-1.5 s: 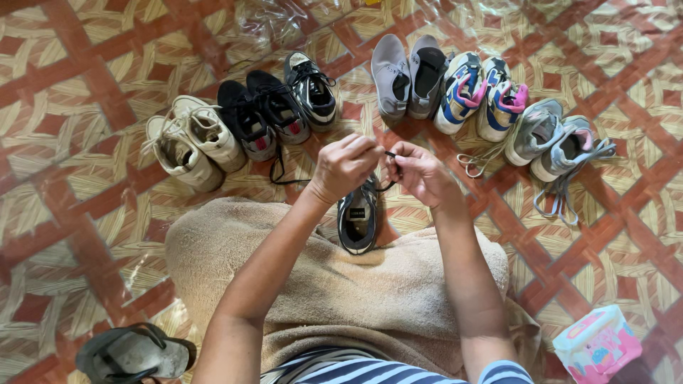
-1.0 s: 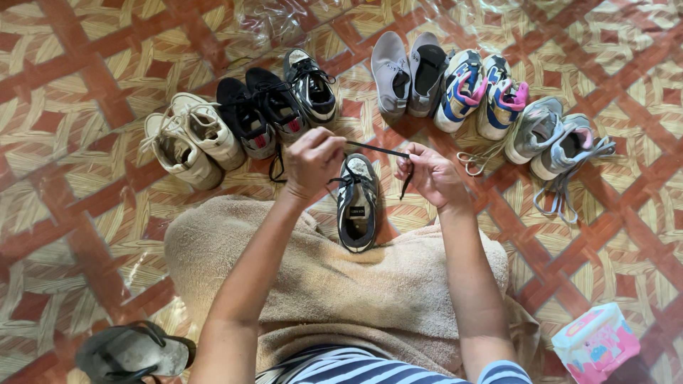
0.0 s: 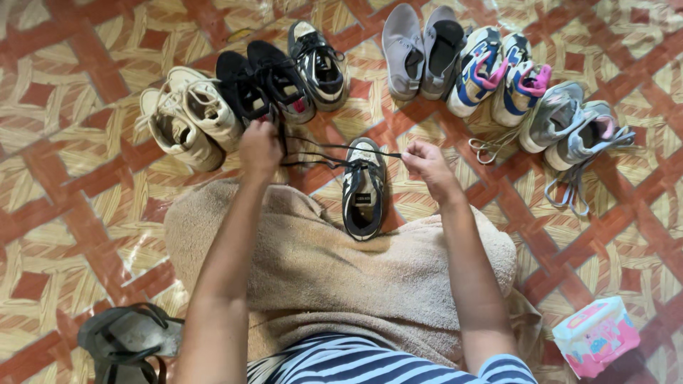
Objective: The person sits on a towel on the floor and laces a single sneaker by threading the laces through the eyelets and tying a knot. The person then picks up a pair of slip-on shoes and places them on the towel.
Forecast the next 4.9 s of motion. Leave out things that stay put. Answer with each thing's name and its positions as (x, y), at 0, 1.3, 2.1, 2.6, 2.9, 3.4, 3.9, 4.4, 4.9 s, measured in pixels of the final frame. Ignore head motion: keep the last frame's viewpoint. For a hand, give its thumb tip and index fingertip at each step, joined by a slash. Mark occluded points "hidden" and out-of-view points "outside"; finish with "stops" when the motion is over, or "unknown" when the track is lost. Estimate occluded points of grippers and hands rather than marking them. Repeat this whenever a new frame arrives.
black and white sneaker: (364, 191) (358, 182) (363, 178) (360, 182) (362, 183) (363, 186) (359, 185) (356, 179) (356, 180)
black shoelace: (326, 151) (316, 155) (316, 153) (315, 155) (316, 156) (382, 172) (376, 173) stops
left hand: (274, 142)/(270, 130) (362, 162)/(357, 163) (368, 165)/(364, 166) (369, 166)/(366, 165) (372, 169)/(367, 167) (367, 171)/(366, 166) (359, 170)/(361, 167) (355, 181)/(347, 154) (353, 178)/(341, 161)
right hand: (403, 155)/(405, 158) (372, 172)/(374, 166) (382, 172)/(381, 164) (382, 168)/(379, 167) (388, 170)/(388, 169) (471, 181)/(469, 179) (414, 180)/(413, 166) (418, 183)/(420, 184) (459, 188)/(458, 186)

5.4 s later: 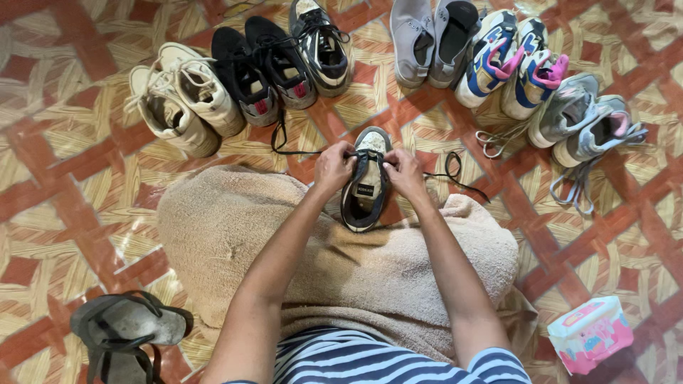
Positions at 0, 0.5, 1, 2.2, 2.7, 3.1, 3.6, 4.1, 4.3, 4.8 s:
black shoelace: (370, 156) (365, 155) (351, 153) (319, 148) (344, 154) (359, 158) (377, 165) stops
left hand: (355, 158)/(352, 153) (341, 155)/(325, 149) (294, 102)/(294, 110) (108, 73)/(105, 65) (83, 56)/(72, 45) (340, 124)/(343, 130) (378, 169)/(374, 165) stops
right hand: (385, 164)/(386, 157) (390, 162)/(391, 158) (359, 159)/(359, 149) (360, 162)/(360, 152) (378, 176)/(384, 165) (386, 178)/(386, 169) (388, 178)/(386, 171) (388, 177)/(386, 170) (386, 176)/(385, 168) (383, 167)/(384, 165)

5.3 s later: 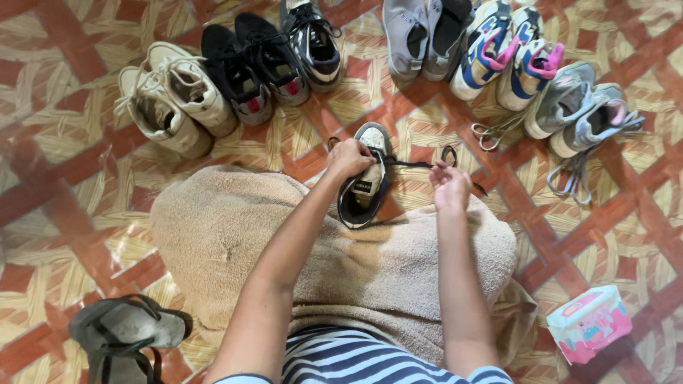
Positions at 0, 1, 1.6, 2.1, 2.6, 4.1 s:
black shoelace: (400, 163) (431, 172) (431, 172) (426, 165) (426, 164) (434, 170)
left hand: (374, 161)/(369, 159) (381, 174)/(379, 169) (379, 174)/(377, 175) (378, 162)/(377, 160) (385, 166)/(384, 160) (365, 160)/(368, 156)
right hand: (447, 170)/(449, 167) (392, 178)/(397, 174) (400, 173)/(398, 177) (394, 171)/(393, 172) (405, 172)/(406, 169) (401, 182)/(404, 182)

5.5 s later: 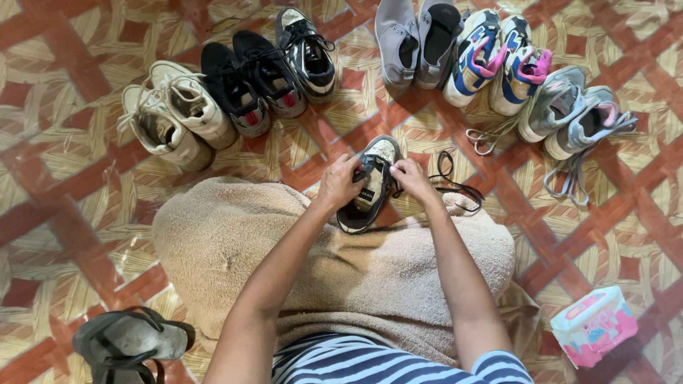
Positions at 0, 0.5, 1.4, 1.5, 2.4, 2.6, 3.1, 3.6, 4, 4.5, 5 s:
black shoelace: (438, 176) (411, 174) (432, 169) (434, 170) (459, 174) (464, 179) (472, 188) (461, 194) (408, 187) (415, 188) (414, 188)
left hand: (366, 179)/(359, 167) (368, 180)/(358, 171) (367, 180)/(358, 173) (367, 180)/(357, 173) (365, 181)/(359, 173) (365, 180)/(360, 170) (366, 178)/(358, 172) (367, 177)/(359, 171) (358, 171)/(353, 166) (355, 170)/(353, 165) (354, 164)/(356, 165)
right hand: (393, 170)/(396, 173) (420, 168)/(424, 179) (498, 157)/(495, 167) (515, 158)/(508, 167) (615, 184)/(636, 168) (619, 187)/(627, 179) (643, 207)/(647, 205) (631, 198)/(625, 199) (406, 167)/(407, 164) (369, 168)/(370, 170) (367, 171)/(370, 171)

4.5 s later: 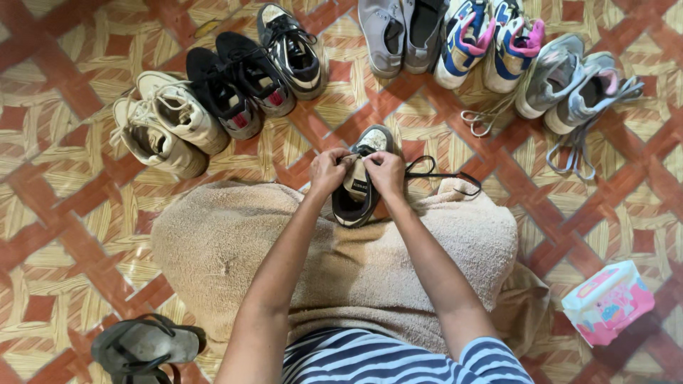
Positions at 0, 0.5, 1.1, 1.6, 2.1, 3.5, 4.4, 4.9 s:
black shoelace: (414, 173) (413, 173) (360, 157) (339, 157) (318, 155) (370, 158) (372, 162) (407, 174)
left hand: (351, 159)/(349, 154) (349, 153)/(353, 154) (298, 137)/(302, 139) (198, 143)/(199, 139) (102, 162)/(109, 159) (362, 162)/(363, 160) (365, 164)/(368, 158) (361, 166)/(357, 159)
right hand: (365, 156)/(367, 158) (364, 159)/(367, 159) (374, 159)/(372, 157) (392, 154)/(386, 147) (387, 153)/(383, 146) (378, 172)/(376, 163) (377, 159)/(376, 159) (477, 182)/(474, 182)

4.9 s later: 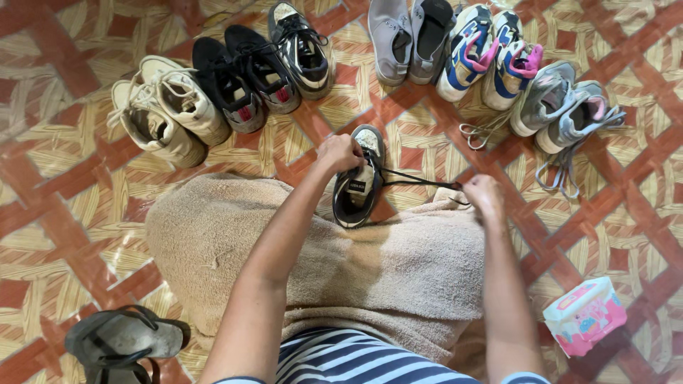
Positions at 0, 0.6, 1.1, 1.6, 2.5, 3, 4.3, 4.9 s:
black shoelace: (406, 177) (415, 183) (400, 172) (390, 173) (391, 156) (419, 153) (443, 163) (422, 192)
left hand: (365, 164)/(361, 157) (365, 164)/(369, 158) (366, 159)/(351, 150) (355, 171)/(347, 158) (356, 169)/(347, 163) (357, 169)/(349, 164) (355, 171)/(347, 165) (350, 161)/(349, 159)
right hand: (472, 189)/(469, 189) (519, 216)/(528, 216) (391, 176)/(393, 164) (392, 158)/(390, 166) (417, 145)/(420, 147) (537, 124)/(531, 133) (647, 164)/(638, 161) (369, 165)/(370, 163)

